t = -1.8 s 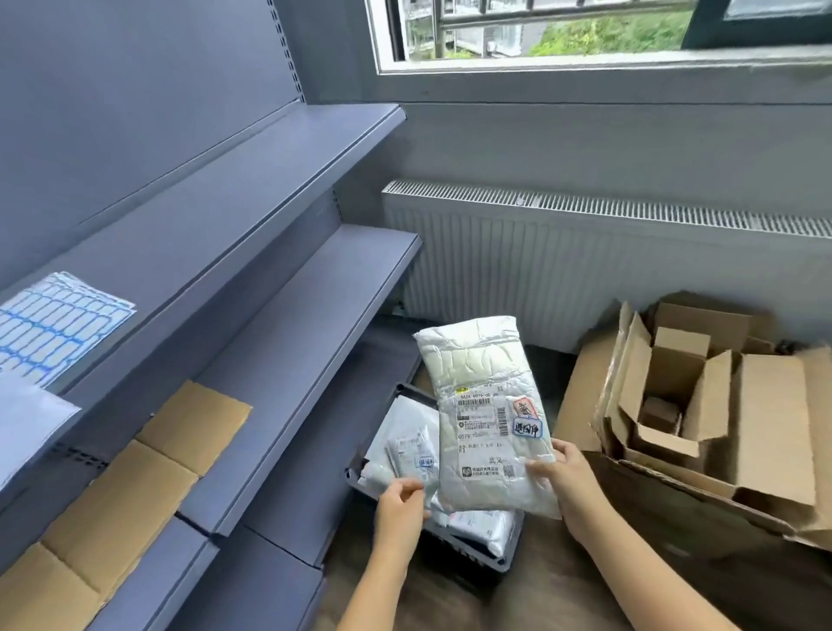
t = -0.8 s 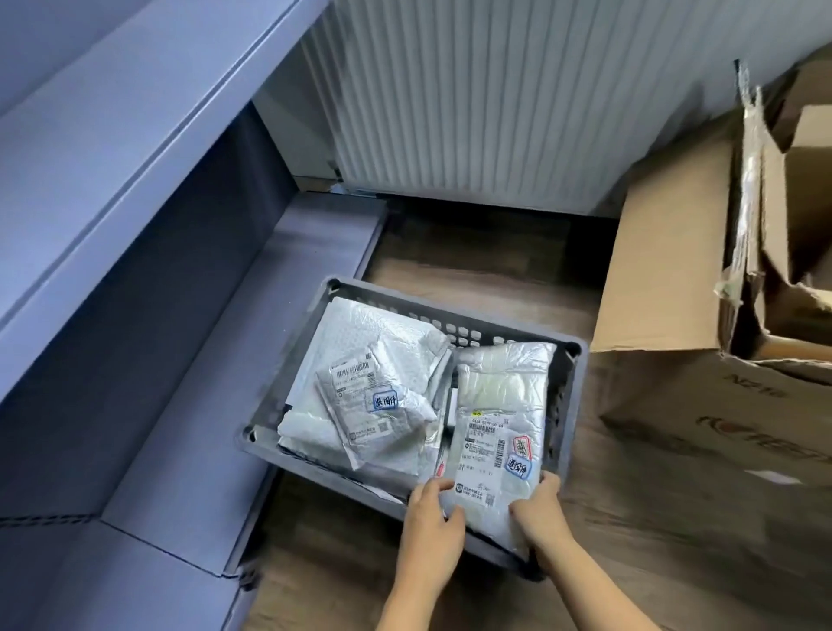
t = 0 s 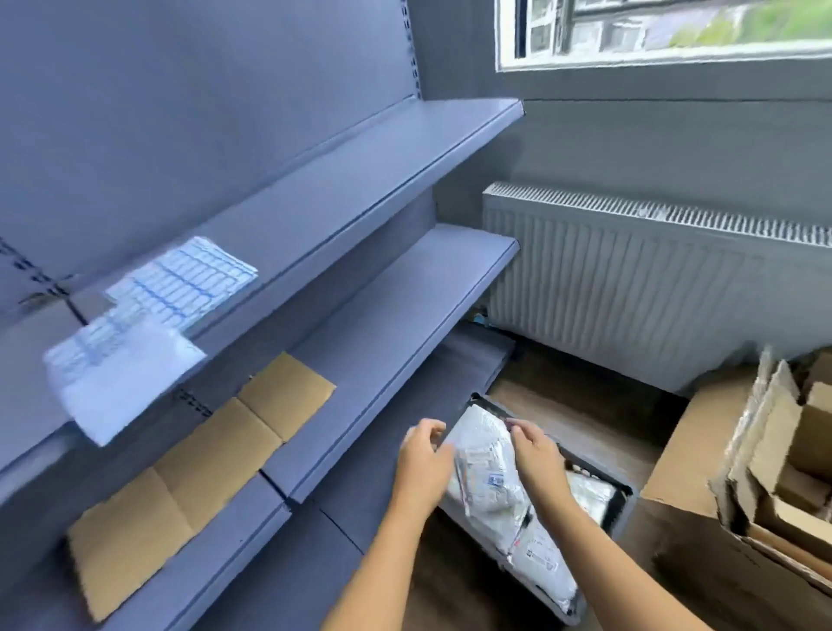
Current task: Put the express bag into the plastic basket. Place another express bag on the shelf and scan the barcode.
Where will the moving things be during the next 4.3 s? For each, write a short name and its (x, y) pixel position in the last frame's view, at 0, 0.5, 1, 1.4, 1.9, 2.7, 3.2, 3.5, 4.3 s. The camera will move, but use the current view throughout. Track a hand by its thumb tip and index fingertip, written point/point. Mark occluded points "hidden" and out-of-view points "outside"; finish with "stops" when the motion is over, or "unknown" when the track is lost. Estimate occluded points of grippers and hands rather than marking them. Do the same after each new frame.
left hand: (442, 442)/(448, 424) outside/(19, 451) outside outside outside outside outside outside outside
right hand: (516, 428)/(503, 418) (118, 407)/(106, 396) outside outside (63, 405)/(48, 411) outside outside outside outside

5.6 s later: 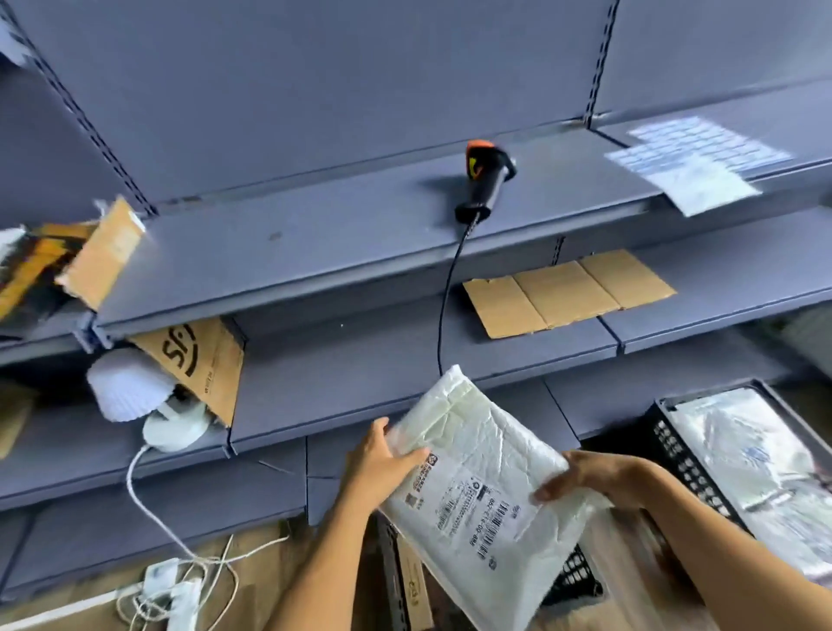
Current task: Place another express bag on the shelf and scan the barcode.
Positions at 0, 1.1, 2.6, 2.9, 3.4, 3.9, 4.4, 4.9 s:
wide white padded express bag: (484, 501) (688, 213) (713, 122) (708, 109) (735, 89) stops
partly used label sheet with handwritten labels: (682, 174) (682, 174) (682, 174) (681, 187) (715, 158) (769, 91) (744, 110) (751, 110)
small blue-bordered sticker label: (668, 169) (668, 169) (668, 169) (678, 163) (695, 152) (750, 77) hidden hidden
left hand: (430, 446)/(391, 419) (540, 280)/(499, 272) (603, 187)/(569, 211) (590, 178)/(533, 185) (664, 155)/(645, 149) (762, 92)/(729, 83) (731, 91)/(720, 89) (732, 91)/(725, 97)
right hand: (540, 506)/(524, 491) (638, 270)/(602, 263) (695, 151)/(718, 152) (655, 182)/(687, 164) (719, 137)/(733, 131) (761, 90)/(748, 67) (733, 95)/(727, 72) (739, 94)/(729, 76)

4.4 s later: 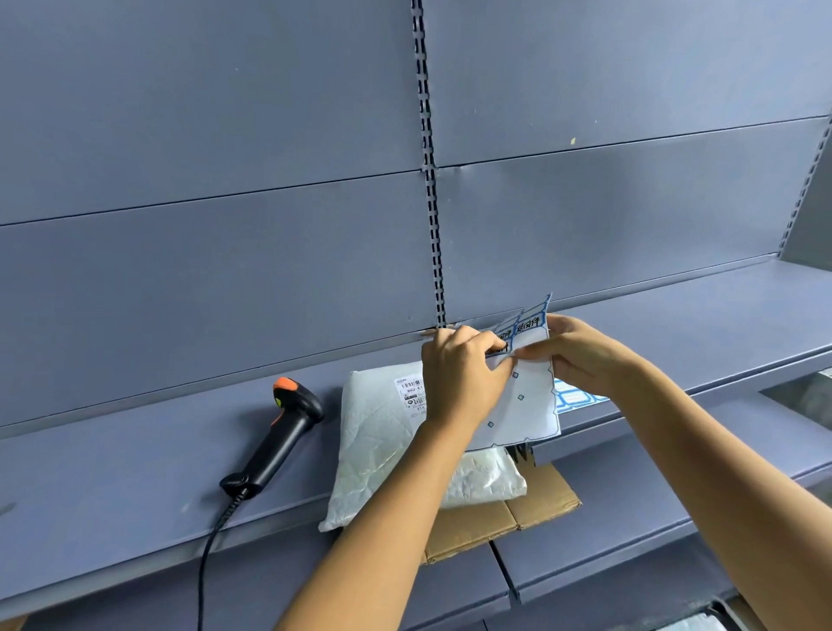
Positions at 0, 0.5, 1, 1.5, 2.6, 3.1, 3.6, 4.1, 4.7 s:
wide white padded express bag: (400, 442) (400, 442) (400, 442) (400, 442) (429, 443) (396, 392) (391, 408) (393, 407) (315, 436)
black and orange barcode scanner: (277, 436) (277, 436) (277, 436) (281, 426) (466, 388) (462, 388) (444, 394) (447, 392) (442, 407)
partly used label sheet with handwritten labels: (519, 384) (523, 387) (521, 391) (525, 398) (567, 386) stops
small blue-bordered sticker label: hidden hidden hidden (513, 380) hidden hidden hidden hidden (540, 372)
left hand: (511, 355)/(500, 351) (509, 356)/(504, 362) (503, 358)/(498, 360) (311, 430)/(292, 409) (398, 418)/(364, 431) (373, 398)/(351, 379) (355, 402)/(339, 382) (356, 399)/(338, 384) (270, 421)/(248, 412)
right hand: (516, 358)/(502, 336) (521, 357)/(509, 337) (515, 355)/(512, 340) (539, 387)/(546, 377) (446, 366)/(444, 375) (442, 363)/(447, 368) (427, 364)/(432, 372) (431, 362)/(434, 367) (441, 393)/(436, 391)

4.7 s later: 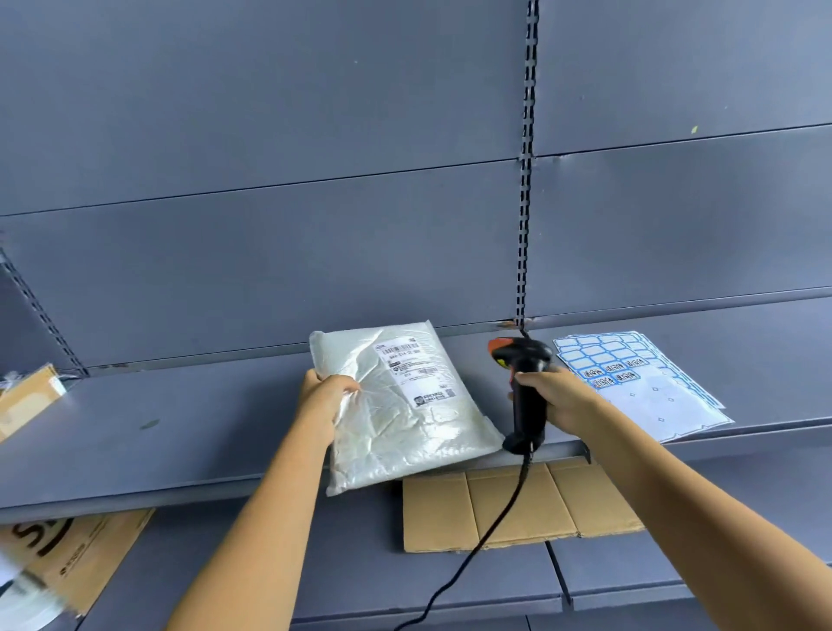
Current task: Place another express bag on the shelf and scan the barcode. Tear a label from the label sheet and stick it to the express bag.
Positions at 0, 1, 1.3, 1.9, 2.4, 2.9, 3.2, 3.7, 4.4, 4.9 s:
wide white padded express bag: (397, 403) (377, 419) (400, 412) (388, 414) stops
black and orange barcode scanner: (526, 390) (498, 364) (484, 355) stops
partly used label sheet with handwritten labels: (646, 393) (646, 393) (646, 393) (643, 396) (582, 357) (562, 374) (558, 380) (559, 396) (558, 377) (564, 380)
small blue-bordered sticker label: (627, 377) (627, 377) (630, 377) (637, 376) (577, 329) hidden hidden hidden (538, 352) (539, 348)
left hand: (356, 385)/(338, 374) (339, 399)/(328, 396) (354, 390)/(322, 374) (422, 365)/(411, 347) (511, 345)/(514, 343) (556, 337)/(549, 334) (544, 344)/(544, 344) (539, 356)/(546, 361) (535, 349)/(544, 356) (528, 351)/(535, 355)
right hand: (518, 382)/(513, 379) (495, 357)/(507, 363) (578, 353)/(603, 342) (621, 400)/(683, 386) (592, 345)/(588, 329) (559, 346)/(547, 334) (547, 355)/(546, 344) (554, 368)/(554, 357) (561, 374)/(556, 356) (564, 378)/(557, 355)

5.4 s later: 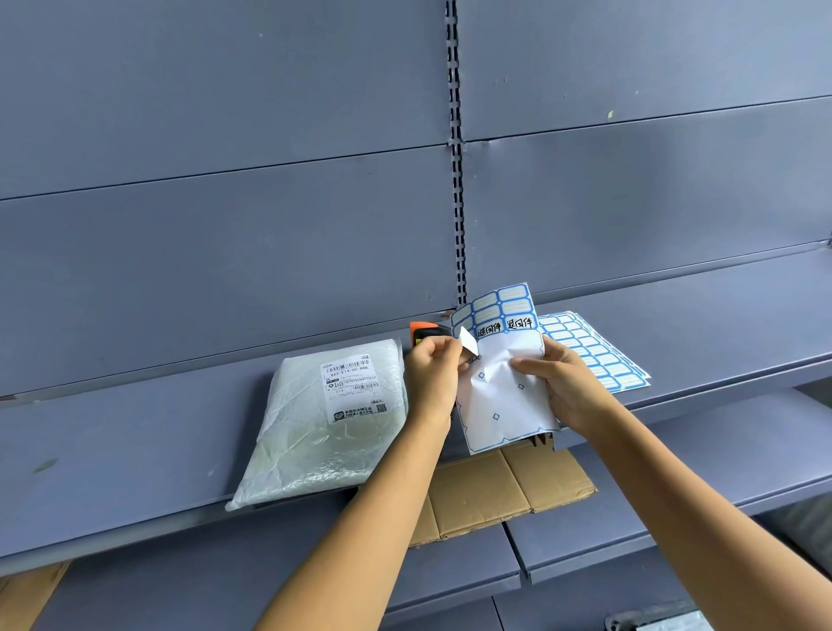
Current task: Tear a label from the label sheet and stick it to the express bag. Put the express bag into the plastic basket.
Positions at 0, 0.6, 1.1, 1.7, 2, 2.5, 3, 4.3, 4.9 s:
wide white padded express bag: (328, 422) (328, 422) (328, 422) (328, 422) (328, 422) (328, 422) (331, 458) (796, 583) outside
partly used label sheet with handwritten labels: (503, 371) (534, 377) stops
small blue-bordered sticker label: (468, 341) (411, 340) (369, 367) (379, 416) (384, 424) (384, 427) (402, 439) outside outside
left hand: (457, 346)/(464, 347) (396, 345)/(404, 345) (360, 374)/(358, 378) (322, 411)/(333, 412) (350, 431)/(366, 414) (319, 432)/(294, 409) (292, 473)/(274, 474) (694, 587)/(680, 570) outside
right hand: (510, 367)/(503, 345) (552, 370)/(573, 344) (369, 350)/(395, 355) (391, 412)/(408, 404) (385, 418)/(403, 397) (390, 407)/(413, 392) (414, 419)/(420, 413) outside outside

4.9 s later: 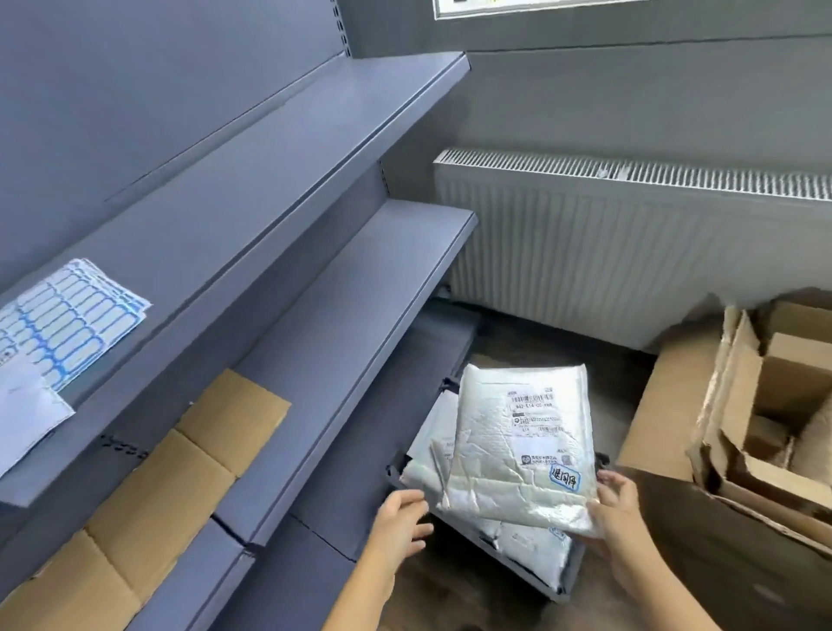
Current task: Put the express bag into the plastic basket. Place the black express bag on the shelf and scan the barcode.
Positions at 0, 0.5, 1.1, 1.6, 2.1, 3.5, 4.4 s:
wide white padded express bag: (520, 446) (527, 487) (480, 441) (480, 441) (480, 441) (480, 441) hidden
small blue-bordered sticker label: (564, 477) (545, 507) (536, 522) hidden hidden hidden hidden
left hand: (420, 499)/(425, 493) (447, 533)/(449, 526) (431, 532)/(433, 524) (280, 523)/(287, 508) unknown
right hand: (591, 509)/(594, 477) (560, 531)/(571, 513) (550, 525)/(556, 514) (363, 464)/(345, 462) outside outside outside

